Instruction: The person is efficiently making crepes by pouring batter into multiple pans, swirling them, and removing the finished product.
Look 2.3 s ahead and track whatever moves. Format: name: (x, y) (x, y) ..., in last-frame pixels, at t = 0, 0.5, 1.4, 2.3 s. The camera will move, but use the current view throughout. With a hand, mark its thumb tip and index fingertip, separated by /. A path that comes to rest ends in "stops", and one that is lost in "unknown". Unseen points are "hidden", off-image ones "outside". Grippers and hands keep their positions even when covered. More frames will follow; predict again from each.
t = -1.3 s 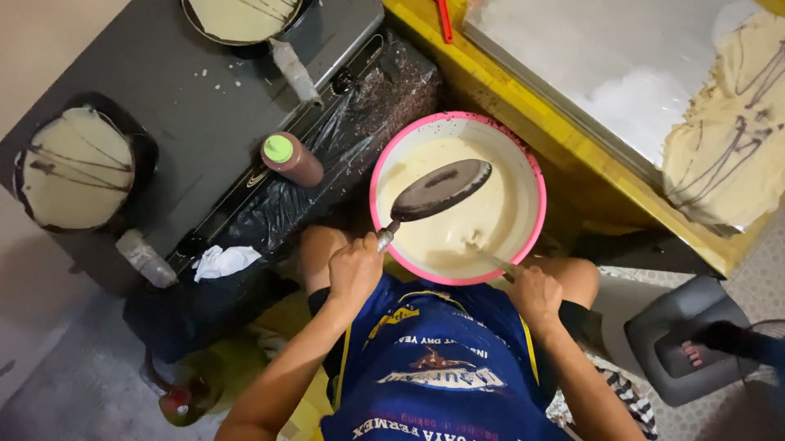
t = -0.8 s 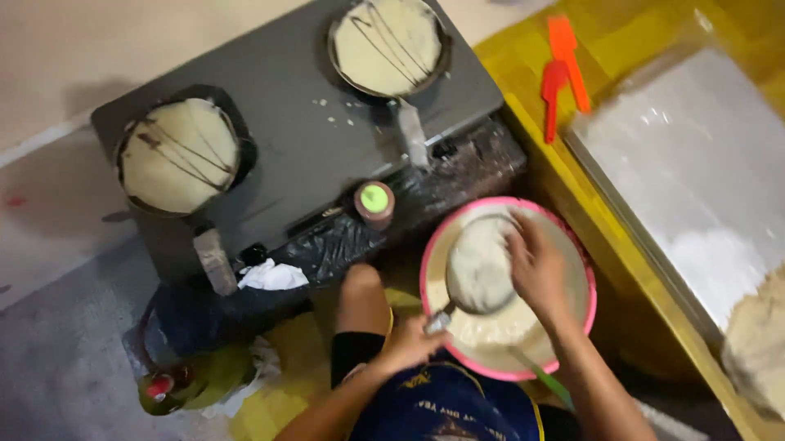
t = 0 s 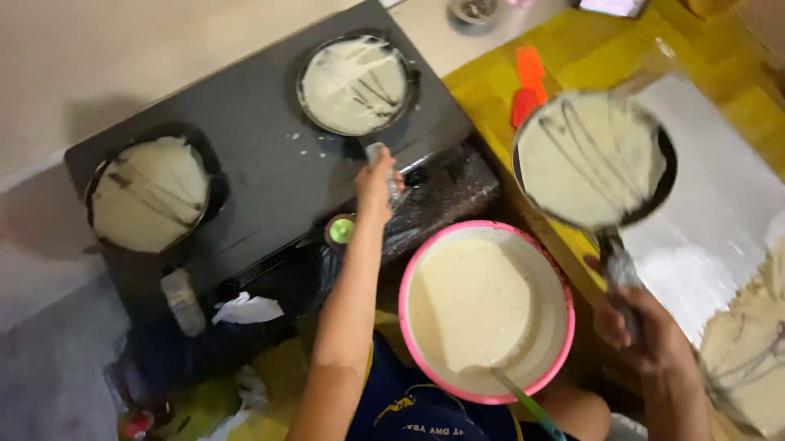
small black frying pan with wrapped handle: (356, 86) (375, 93) stops
small black frying pan with wrapped handle: (594, 160) outside outside (451, 214)
chocolate-drizzled crepe: (589, 159) outside outside outside
left hand: (386, 149)/(393, 160) (365, 207)/(413, 209) (459, 383)/(435, 382) (444, 338)/(439, 341)
right hand: (618, 289)/(586, 264) (766, 410)/(770, 421) outside (732, 322)/(740, 314)

